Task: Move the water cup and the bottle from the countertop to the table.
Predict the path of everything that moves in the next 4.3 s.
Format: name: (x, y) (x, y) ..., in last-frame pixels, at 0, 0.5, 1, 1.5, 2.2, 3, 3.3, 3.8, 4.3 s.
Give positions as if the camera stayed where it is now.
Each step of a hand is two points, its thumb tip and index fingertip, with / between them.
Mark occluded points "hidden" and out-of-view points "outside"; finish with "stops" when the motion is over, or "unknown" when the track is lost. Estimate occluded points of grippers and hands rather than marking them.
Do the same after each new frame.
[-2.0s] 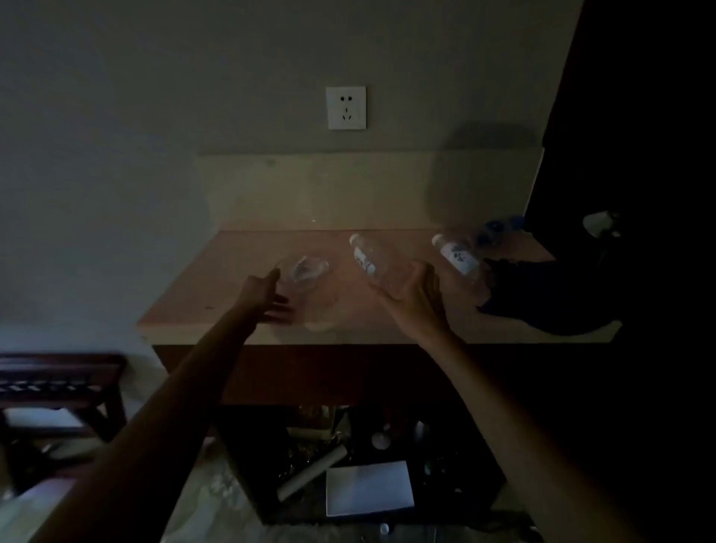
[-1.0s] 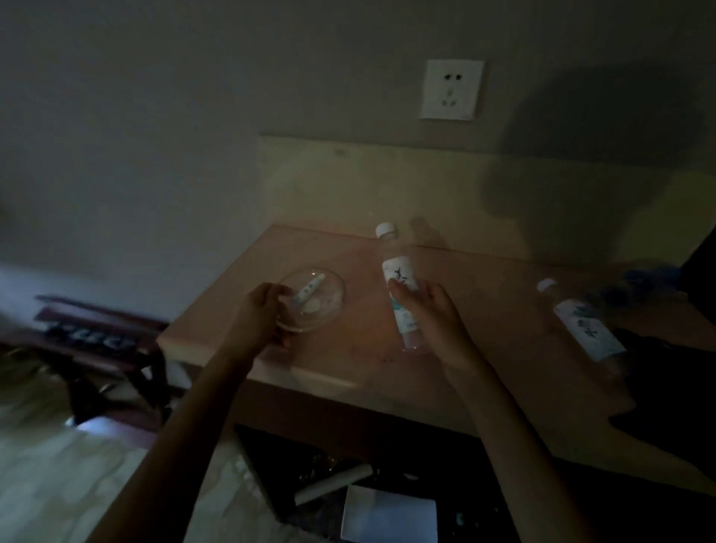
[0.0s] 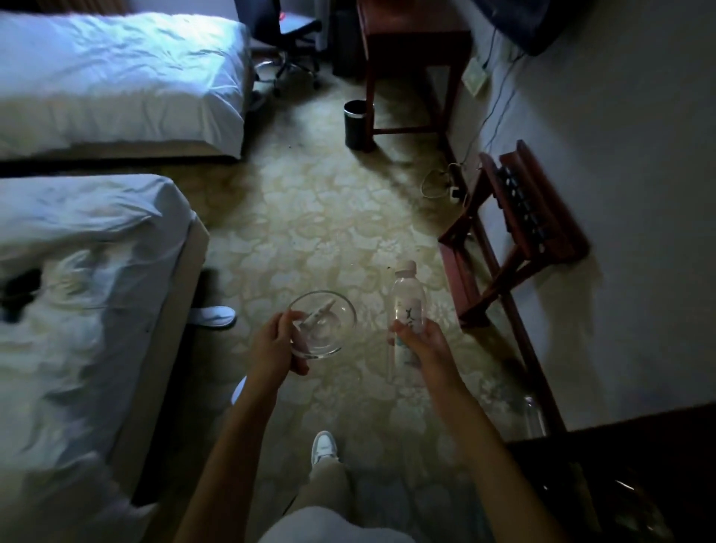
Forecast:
clear glass cup: (320, 324) (313, 187) (323, 94) (315, 35) outside (385, 7) (389, 10) (391, 17) (389, 4)
clear bottle with white cap: (407, 321) (379, 196) (362, 90) (350, 35) outside (390, 1) (394, 7) stops
left hand: (290, 321)/(307, 322) (292, 185)/(304, 190) (307, 99)/(316, 101) (302, 40)/(309, 43) outside (383, 5)/(385, 9) (392, 6)/(390, 14) (392, 14)/(392, 22) (379, 8)/(378, 14)
right hand: (394, 327)/(398, 322) (363, 193)/(378, 201) (355, 85)/(361, 98) (345, 31)/(353, 45) outside (384, 3)/(395, 7) (387, 12)/(398, 11) (389, 15)/(399, 13) (375, 30)/(379, 34)

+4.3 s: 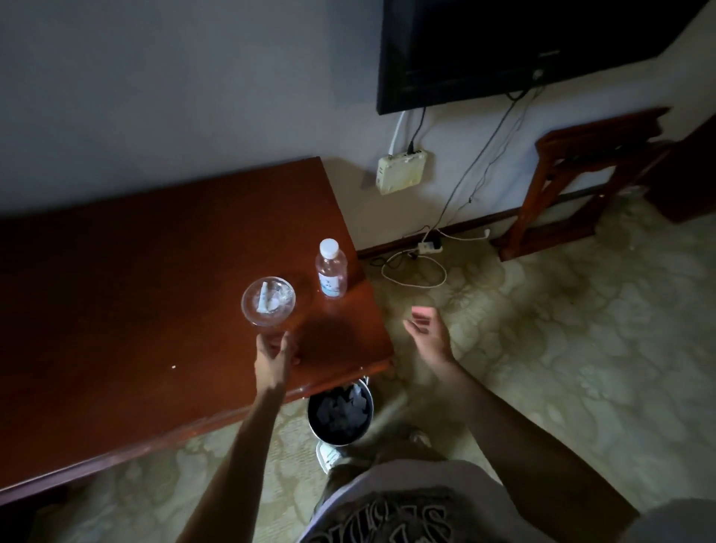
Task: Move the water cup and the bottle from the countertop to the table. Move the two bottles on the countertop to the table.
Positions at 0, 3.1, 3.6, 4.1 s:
left hand: (290, 331)/(284, 339) outside unknown
right hand: (404, 326)/(413, 315) outside unknown

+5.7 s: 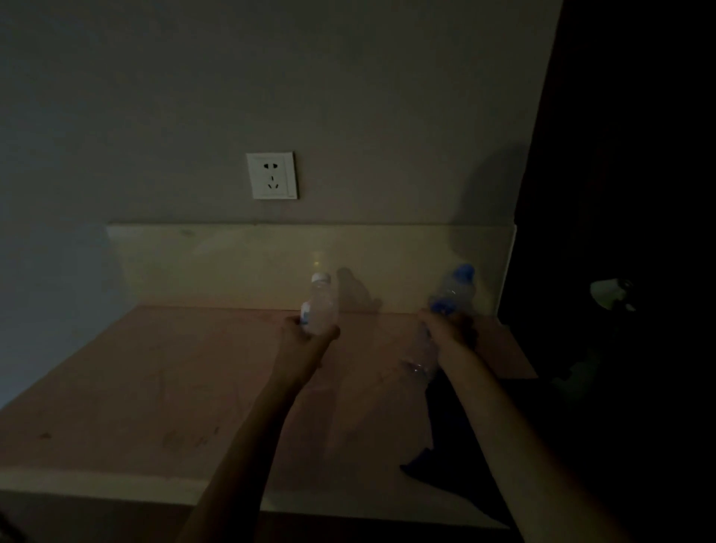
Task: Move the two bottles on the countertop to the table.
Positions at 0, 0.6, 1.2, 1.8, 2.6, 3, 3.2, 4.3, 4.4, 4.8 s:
clear bottle with white cap: (320, 311) (127, 504) outside hidden hidden hidden hidden hidden outside outside
clear bottle with blue cap: (441, 319) (275, 435) outside hidden hidden hidden hidden outside outside outside
left hand: (342, 331)/(323, 330) (136, 498)/(144, 465) outside unknown
right hand: (413, 310)/(440, 322) (256, 425)/(250, 414) outside unknown

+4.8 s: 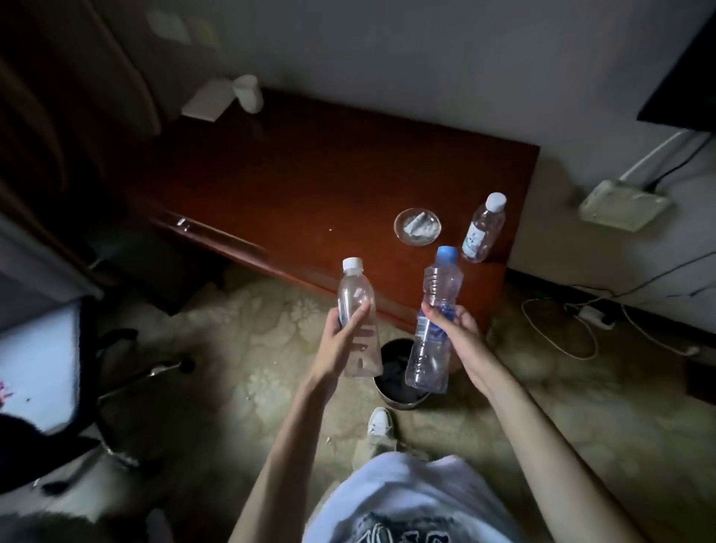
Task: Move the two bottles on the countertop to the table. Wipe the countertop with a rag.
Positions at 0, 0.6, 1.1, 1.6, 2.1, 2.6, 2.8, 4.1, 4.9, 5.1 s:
clear bottle with white cap: (358, 319) (394, 232) (396, 244) (388, 239) (388, 239) (388, 239) hidden hidden hidden hidden
clear bottle with blue cap: (435, 321) (464, 249) (458, 266) (445, 259) (445, 259) (445, 259) (445, 259) hidden hidden hidden
left hand: (368, 307)/(362, 310) (403, 250)/(391, 224) (403, 262)/(398, 236) (370, 262)/(359, 240) (353, 404)/(345, 400) (478, 485)/(472, 482) (520, 469)/(505, 477) outside outside unknown
right hand: (423, 310)/(432, 310) (433, 255)/(472, 243) (427, 273)/(472, 264) (442, 303)/(468, 302) (396, 542)/(391, 541) outside outside outside unknown

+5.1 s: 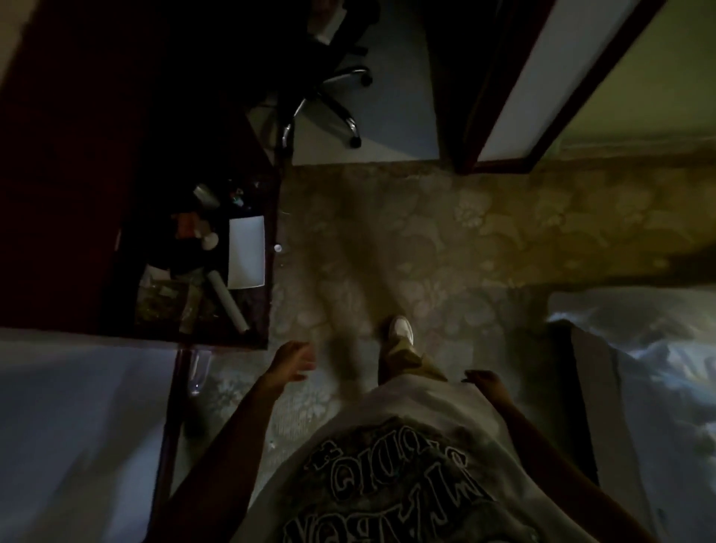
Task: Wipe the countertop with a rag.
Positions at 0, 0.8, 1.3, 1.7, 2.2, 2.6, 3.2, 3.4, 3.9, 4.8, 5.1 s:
left hand: (311, 347)/(314, 355) outside outside outside outside outside outside outside outside outside outside
right hand: (468, 383)/(465, 389) outside outside outside outside outside outside outside outside outside outside

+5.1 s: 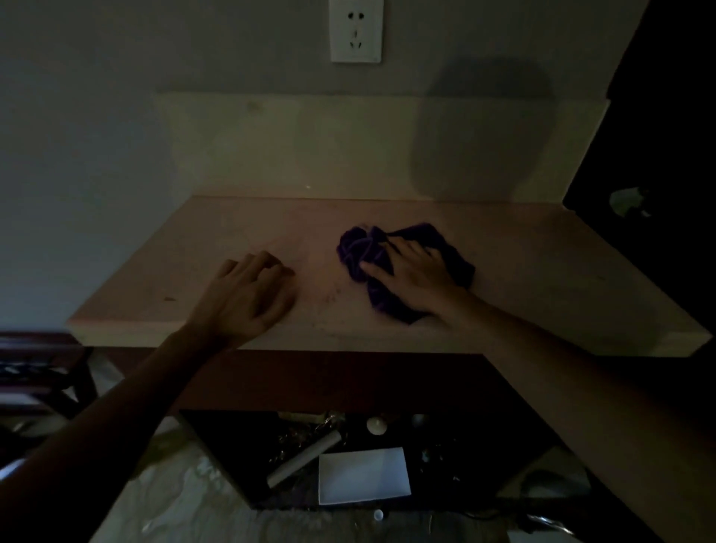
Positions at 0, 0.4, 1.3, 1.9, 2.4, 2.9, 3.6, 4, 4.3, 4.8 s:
dark purple rag: (403, 266) (357, 211) (310, 229) (279, 254) (271, 269) (246, 216) (179, 256) (193, 212) (149, 248) (167, 242)
left hand: (293, 294)/(286, 279) (280, 285)/(282, 273) (202, 291)/(207, 277) (196, 288)/(191, 277) (153, 285)/(156, 274) (146, 285)/(153, 275) (98, 294)/(113, 281) (85, 282)/(111, 266) (91, 283)/(82, 252) (156, 263)/(149, 249)
right hand: (366, 264)/(381, 242) (327, 211)/(345, 197) (277, 228)/(295, 210) (228, 269)/(266, 234) (223, 268)/(259, 245) (209, 218)/(237, 205) (135, 263)/(163, 239) (151, 211)/(179, 199) (98, 257)/(117, 239) (138, 260)/(135, 241)

